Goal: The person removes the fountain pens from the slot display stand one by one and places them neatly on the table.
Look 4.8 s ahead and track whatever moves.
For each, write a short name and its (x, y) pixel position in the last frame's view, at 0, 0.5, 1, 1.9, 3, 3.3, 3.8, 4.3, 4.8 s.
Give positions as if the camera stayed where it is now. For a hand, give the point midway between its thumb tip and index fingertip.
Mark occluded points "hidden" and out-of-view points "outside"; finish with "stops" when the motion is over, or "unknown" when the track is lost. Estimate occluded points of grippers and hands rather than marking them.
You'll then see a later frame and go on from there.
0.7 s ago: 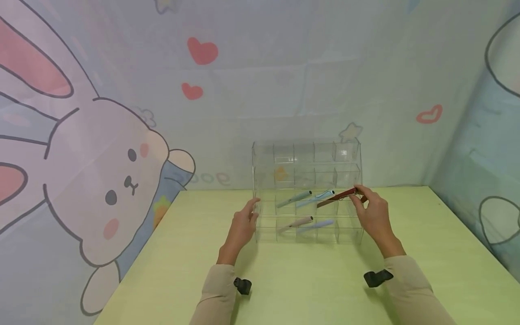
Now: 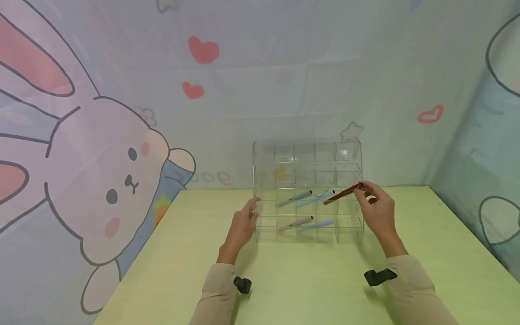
dark red fountain pen: (344, 193) (351, 190) (358, 189) (358, 190) (352, 191) (346, 195) (333, 206) (326, 218) (320, 229)
right hand: (350, 184) (357, 182) (362, 180) (355, 177) (353, 177) (347, 179) (332, 187) (323, 195) (315, 205)

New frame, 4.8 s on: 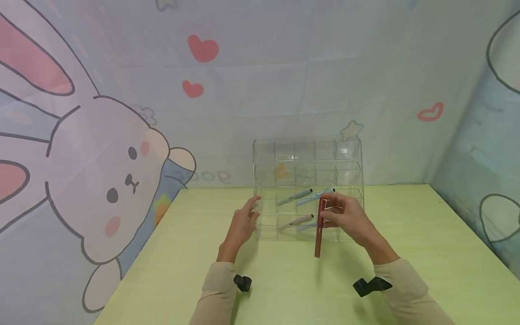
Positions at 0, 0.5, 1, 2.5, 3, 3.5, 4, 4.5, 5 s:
dark red fountain pen: (320, 227) (310, 245) (303, 255) (292, 281) stops
right hand: (315, 203) (303, 218) (294, 229) (287, 254) (286, 254) (286, 255) (287, 260) (287, 259) (287, 254)

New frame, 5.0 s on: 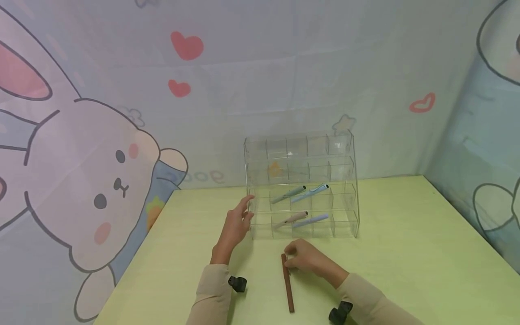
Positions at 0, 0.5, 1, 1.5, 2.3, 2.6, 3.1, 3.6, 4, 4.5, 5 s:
light blue fountain pen: (310, 193) (310, 193) (310, 193) (310, 193) (310, 193) (310, 193) (310, 194) (311, 194) (313, 192) (324, 187) (328, 183)
right hand: (282, 253) (284, 246) (289, 231) (300, 213) (321, 190) (322, 188) (313, 188) (311, 188) (314, 187) (326, 184) (328, 180)

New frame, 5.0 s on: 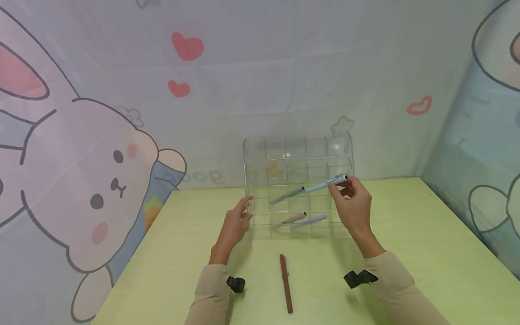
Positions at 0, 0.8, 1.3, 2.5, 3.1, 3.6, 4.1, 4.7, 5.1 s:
light blue fountain pen: (327, 184) (333, 180) (330, 183) (317, 211) (306, 222) (305, 233) (302, 243) (301, 259) (302, 265)
right hand: (327, 181) (325, 181) (321, 185) (308, 188) (298, 199) (296, 209) (292, 219) (287, 233) (288, 240)

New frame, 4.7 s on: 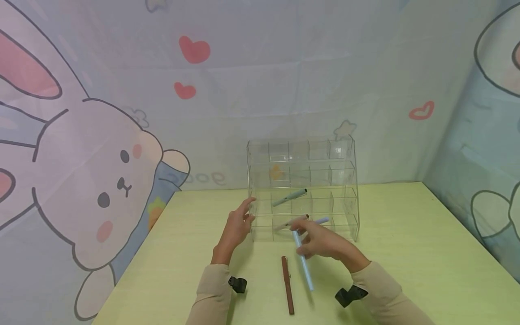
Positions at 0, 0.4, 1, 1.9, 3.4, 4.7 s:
light blue fountain pen: (303, 260) (304, 266) (302, 274) (297, 283) stops
right hand: (289, 234) (290, 242) (291, 249) (287, 259) (286, 261) (291, 230)

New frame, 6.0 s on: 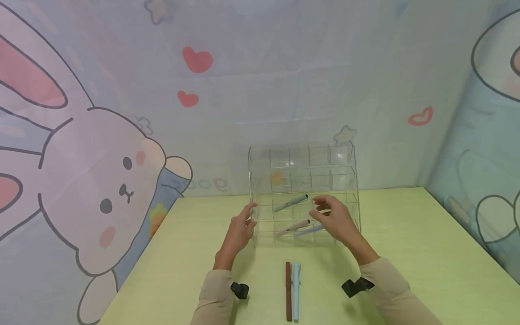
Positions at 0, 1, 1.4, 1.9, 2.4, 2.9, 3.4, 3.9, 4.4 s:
gray-green fountain pen: (291, 202) (291, 202) (291, 203) (291, 202) (293, 201) (299, 196) (310, 193) (320, 192) (329, 196)
right hand: (308, 204) (299, 196) (296, 197) (294, 198) (295, 197) (300, 194) (313, 190) (323, 188) (330, 182)

